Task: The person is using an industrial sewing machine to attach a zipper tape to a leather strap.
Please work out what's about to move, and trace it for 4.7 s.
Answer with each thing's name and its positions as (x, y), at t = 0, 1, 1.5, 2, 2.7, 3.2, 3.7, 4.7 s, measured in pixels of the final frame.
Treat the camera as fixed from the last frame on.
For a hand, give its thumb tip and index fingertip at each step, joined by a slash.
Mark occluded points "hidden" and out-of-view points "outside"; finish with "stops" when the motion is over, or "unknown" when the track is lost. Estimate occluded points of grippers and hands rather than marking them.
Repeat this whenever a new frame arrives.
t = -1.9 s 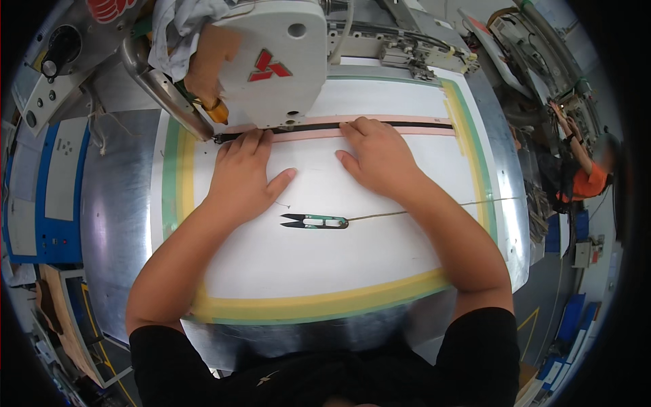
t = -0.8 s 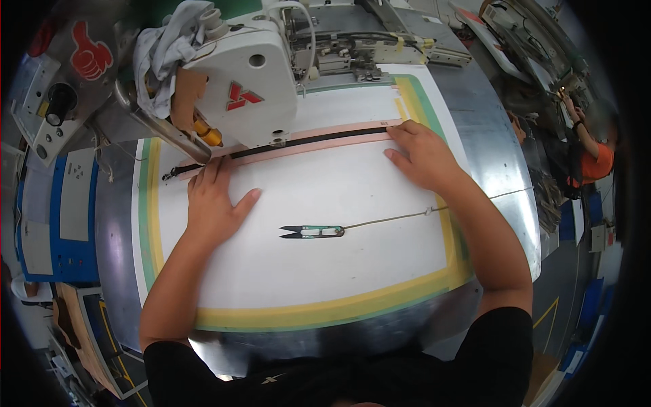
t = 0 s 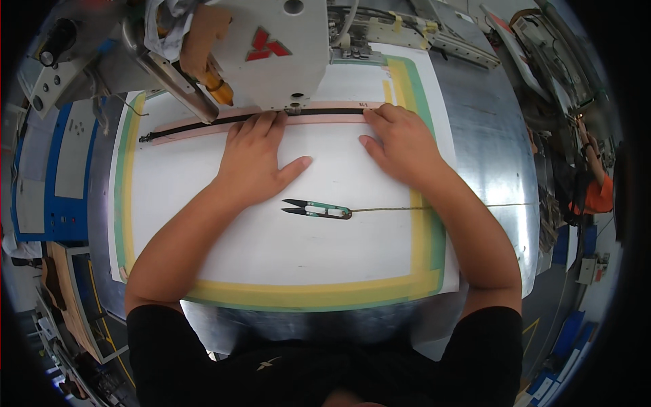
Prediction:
black strap with metal clasp: (254, 117) (231, 122) (210, 126) (201, 128) (200, 130) (161, 189) (185, 217) (207, 352)
green and black thread snips: (318, 210) (318, 210) (318, 210) (318, 210) (318, 210) (311, 207) (306, 155) (289, 237)
left hand: (301, 160)/(279, 116) (302, 164)/(282, 117) (302, 165)/(282, 118) (165, 145)/(156, 133) (109, 134)/(109, 152) (77, 254)/(86, 270) (112, 299)/(123, 307) outside/(132, 398)
right hand: (367, 138)/(370, 116) (336, 145)/(336, 120) (330, 154)/(324, 127) (332, 158)/(324, 128) (333, 161)/(322, 130) (320, 209)/(318, 197) (314, 162)/(309, 149) outside/(191, 320)

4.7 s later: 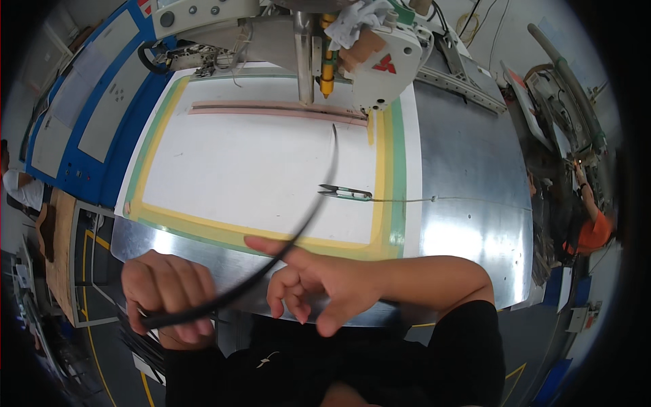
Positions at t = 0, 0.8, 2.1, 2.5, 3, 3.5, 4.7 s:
black strap with metal clasp: (290, 245) (395, 226) (387, 235) (387, 237) (399, 236) (396, 224) (188, 311)
left hand: (131, 321)/(157, 309) (310, 226)/(307, 241) (304, 246)/(302, 228) (307, 248)/(304, 229) (301, 241)/(295, 225) (274, 226)/(280, 202) (148, 298)/(152, 293)
right hand: (320, 323)/(258, 238) (449, 216)/(429, 215) (439, 235)/(420, 225) (441, 235)/(421, 226) (432, 236)/(415, 225) (430, 220)/(417, 210) (370, 310)/(346, 292)

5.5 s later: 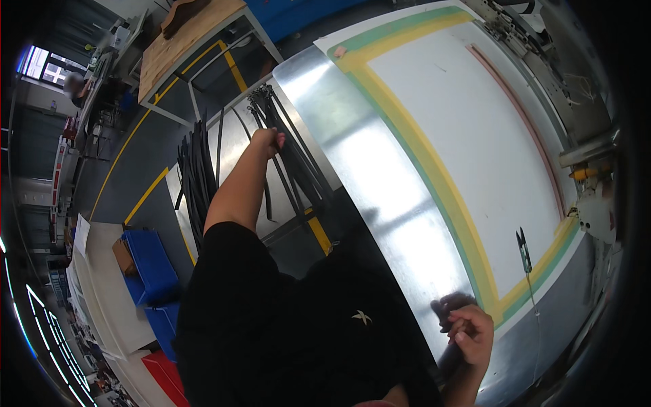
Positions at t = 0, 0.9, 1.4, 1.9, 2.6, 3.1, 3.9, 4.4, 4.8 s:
black strap with metal clasp: hidden hidden (204, 199) (207, 123) (516, 329) (516, 314) (532, 301) (535, 304) (551, 270)
left hand: (275, 128)/(277, 130) (213, 210)/(205, 212) (209, 209)/(205, 209) (196, 106)/(201, 111) (483, 300)/(480, 290) (493, 256)/(495, 255) (496, 261)/(507, 277) (523, 242)/(537, 237) (534, 230)/(551, 203)
right hand: (457, 334)/(453, 315) (466, 337)/(462, 314) (461, 341)/(457, 318) (453, 341)/(452, 318) (517, 330)/(512, 307) (522, 324)/(525, 305) (503, 298)/(520, 284) (530, 278)/(534, 269) (542, 262)/(543, 247)

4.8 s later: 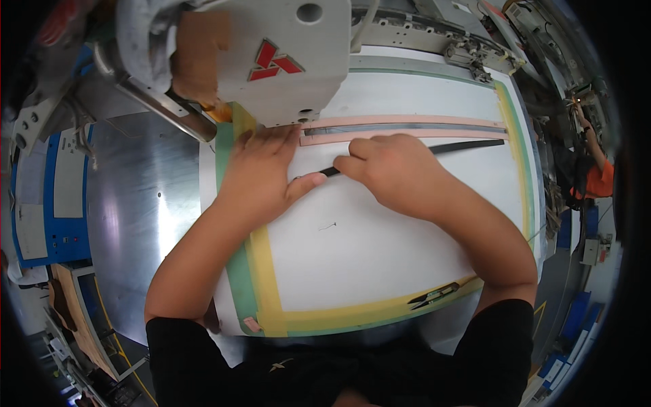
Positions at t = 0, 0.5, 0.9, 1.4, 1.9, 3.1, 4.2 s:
black strap with metal clasp: (392, 158) (386, 123) (386, 124) (387, 123) (385, 124) (399, 125) (407, 123)
left hand: (315, 175)/(298, 125) (287, 156)/(289, 129) (278, 150)/(295, 133) (274, 154)/(299, 134) (270, 157)/(300, 135) (282, 159)/(300, 131) (267, 154)/(288, 125)
right hand: (367, 175)/(348, 166) (350, 133)/(334, 129) (355, 134)/(333, 133) (355, 137)/(330, 136) (348, 140)/(326, 137) (329, 131)/(343, 112) (488, 131)/(504, 121)

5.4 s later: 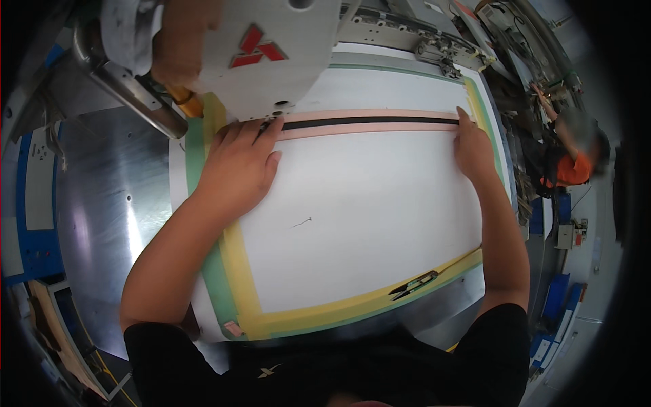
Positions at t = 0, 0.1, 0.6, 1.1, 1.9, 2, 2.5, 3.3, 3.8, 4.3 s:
left hand: (266, 152)/(276, 119) (266, 151)/(276, 118) (259, 160)/(264, 142) (269, 163)/(257, 122) (261, 166)/(255, 131) stops
right hand: (461, 136)/(460, 111) (440, 136)/(434, 107) (317, 140)/(293, 123) (320, 136)/(307, 113) (309, 143)/(294, 136) (309, 145)/(295, 138) (307, 143)/(293, 131) stops

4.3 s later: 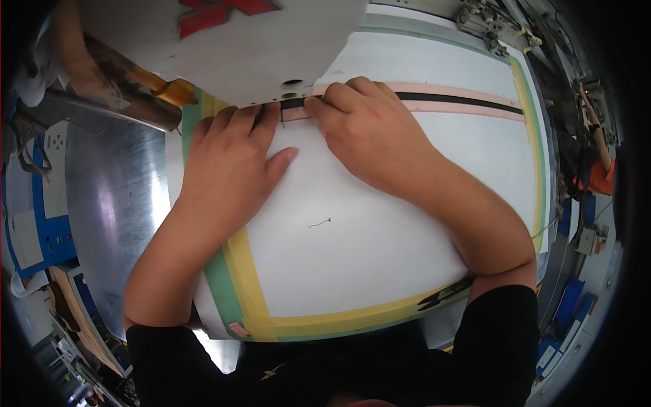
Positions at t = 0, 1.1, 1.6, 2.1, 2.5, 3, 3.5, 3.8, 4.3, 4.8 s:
black strap with metal clasp: (407, 97) (407, 94) (388, 93) (356, 96) (318, 97) (283, 103) (257, 116) (235, 121) (200, 134) (181, 143)
left hand: (281, 154)/(272, 107) (280, 142)/(264, 102) (299, 150)/(277, 103) (269, 160)/(238, 112) (299, 158)/(266, 104) (317, 163)/(281, 106) (304, 172)/(267, 114) (311, 174)/(274, 114) (335, 174)/(297, 109) (331, 176)/(295, 110)
right hand: (336, 126)/(322, 108) (393, 120)/(376, 97) (352, 121)/(338, 98) (429, 126)/(427, 99) (401, 125)/(399, 98) (365, 131)/(366, 103) (411, 138)/(411, 106) (420, 140)/(417, 106) (385, 143)/(381, 108) (366, 146)/(364, 112)

